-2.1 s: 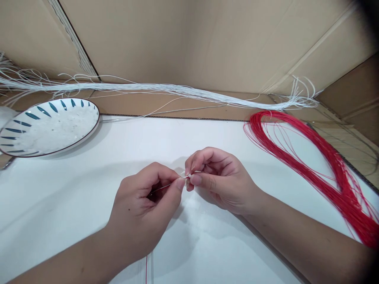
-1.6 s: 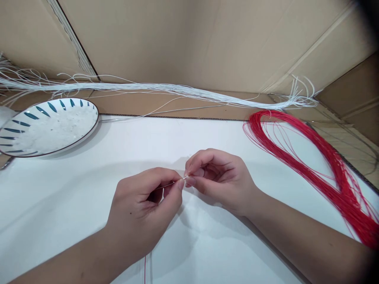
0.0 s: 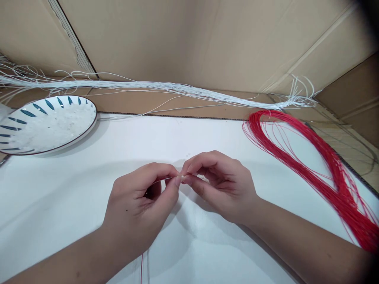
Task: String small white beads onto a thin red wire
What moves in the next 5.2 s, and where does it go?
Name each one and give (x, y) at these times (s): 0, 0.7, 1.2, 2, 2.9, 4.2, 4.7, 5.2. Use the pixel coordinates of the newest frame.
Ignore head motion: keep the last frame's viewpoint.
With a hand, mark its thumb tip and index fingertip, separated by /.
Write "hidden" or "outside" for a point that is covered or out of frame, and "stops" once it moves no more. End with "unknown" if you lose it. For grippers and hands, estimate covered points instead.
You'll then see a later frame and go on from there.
thin red and white wire strands: (166, 179) (159, 186) (160, 185) (170, 183) (163, 185) (164, 186) (162, 185) (164, 187)
left hand: (173, 180)/(179, 182) (174, 175)/(178, 188) (172, 171)/(174, 184) (164, 190)/(181, 173) (181, 172)/(180, 180) (185, 174)/(184, 185) (181, 173)/(178, 183) (185, 179)/(182, 188)
right hand: (188, 179)/(190, 178) (189, 172)/(201, 165) (186, 171)/(188, 174) (191, 167)/(190, 176) (185, 172)/(184, 173) (183, 176)/(187, 181) (200, 149)/(195, 148) (195, 153)/(190, 156)

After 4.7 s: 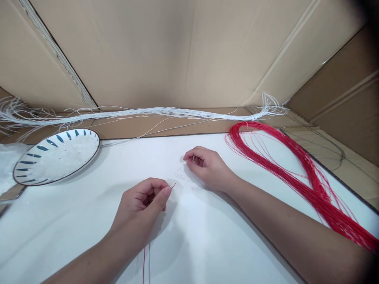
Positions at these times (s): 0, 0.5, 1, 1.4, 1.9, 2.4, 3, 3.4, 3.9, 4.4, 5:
thin red and white wire strands: (156, 198) (159, 200) (159, 200) (158, 201) (157, 201) (149, 193) (154, 197) stops
small white bead: hidden hidden hidden hidden hidden (178, 163) (173, 174) (174, 173) (175, 176) (174, 179) (171, 182)
left hand: (171, 186)/(170, 196) (175, 191)/(173, 200) (175, 191)/(173, 200) (174, 191)/(174, 201) (174, 189)/(174, 200) (165, 180)/(165, 188) (168, 186)/(171, 193) stops
right hand: (189, 163)/(184, 163) (186, 167)/(182, 170) (187, 162)/(183, 167) (201, 171)/(191, 171) (192, 168)/(193, 171) (176, 159)/(178, 167) (173, 173)/(174, 174) (174, 169)/(172, 172) (175, 174)/(177, 174) (173, 179)/(175, 176) (173, 185)/(176, 180)

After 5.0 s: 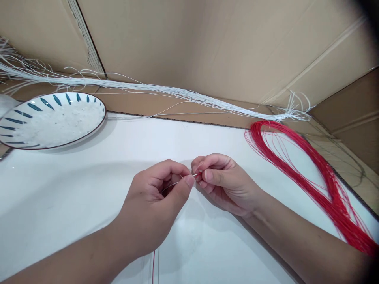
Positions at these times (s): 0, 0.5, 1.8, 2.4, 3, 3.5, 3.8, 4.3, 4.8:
thin red and white wire strands: (169, 186) (169, 185) (168, 182) (169, 182) (170, 179) (171, 178) (170, 176) (170, 183) (169, 182)
small white bead: (198, 171) (200, 170) (196, 172) (192, 175) (192, 174) (194, 171) (192, 171) hidden hidden
left hand: (192, 176)/(191, 186) (189, 174)/(190, 185) (188, 175)/(187, 184) (189, 176)/(190, 186) (188, 176)/(189, 184) (190, 171)/(186, 177) (188, 169)/(183, 178) (183, 172)/(181, 183) (184, 168)/(180, 180)
right hand: (202, 175)/(205, 169) (202, 173)/(204, 166) (195, 175)/(203, 165) (191, 180)/(199, 167) (194, 176)/(195, 165) (195, 179)/(200, 163) (193, 178)/(198, 161) (194, 178)/(201, 159) (196, 169)/(196, 171)

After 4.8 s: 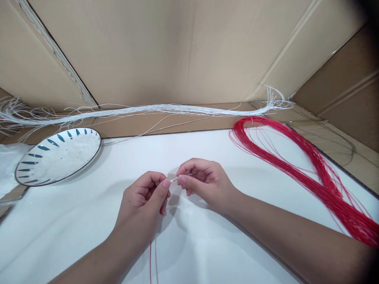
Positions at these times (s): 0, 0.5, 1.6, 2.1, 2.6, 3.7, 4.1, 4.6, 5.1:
thin red and white wire strands: (157, 194) (168, 195) (164, 198) (159, 192) (159, 194) (145, 197) (135, 203) (140, 202) (143, 191)
left hand: (169, 179)/(168, 190) (168, 193)/(176, 180) (177, 183)/(175, 187) (173, 176)/(170, 184) (175, 179)/(173, 187) (154, 168)/(150, 175) (143, 159)/(138, 165) (150, 164)/(147, 169) (153, 165)/(151, 171)
right hand: (177, 179)/(179, 180) (179, 183)/(185, 187) (176, 178)/(181, 184) (173, 177)/(174, 183) (189, 164)/(184, 163) (171, 229)/(162, 223) (148, 216)/(141, 216) (166, 194)/(159, 196) (165, 166)/(159, 167)

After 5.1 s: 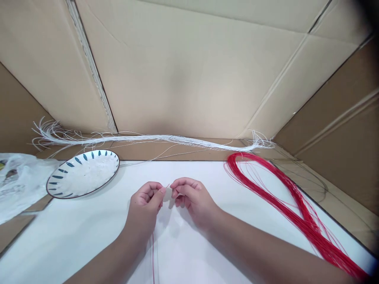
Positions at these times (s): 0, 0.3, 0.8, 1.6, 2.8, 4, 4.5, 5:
thin red and white wire strands: (155, 210) (159, 213) (159, 205) (160, 205) (161, 205) (165, 208) (154, 272) (155, 272)
small white bead: hidden (175, 190) (177, 189) (177, 190) (187, 191) hidden hidden hidden
left hand: (165, 188)/(163, 193) (169, 196)/(167, 203) (168, 193)/(164, 202) (172, 198)/(169, 204) (170, 199)/(167, 205) (177, 199)/(176, 207) (187, 223)/(166, 229) unknown
right hand: (175, 189)/(170, 190) (176, 191)/(175, 190) (177, 189)/(175, 187) (178, 188)/(176, 186) (188, 190)/(188, 191) (125, 277)/outside (106, 165)/(103, 168) (109, 165)/(110, 167)

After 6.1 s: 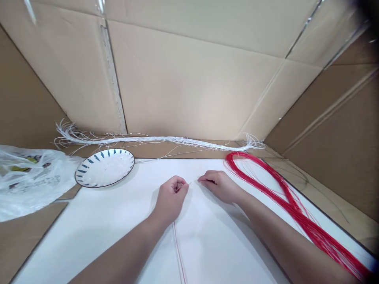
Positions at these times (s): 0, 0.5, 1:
right hand: (205, 181)/(198, 185) (203, 189)/(195, 190) outside

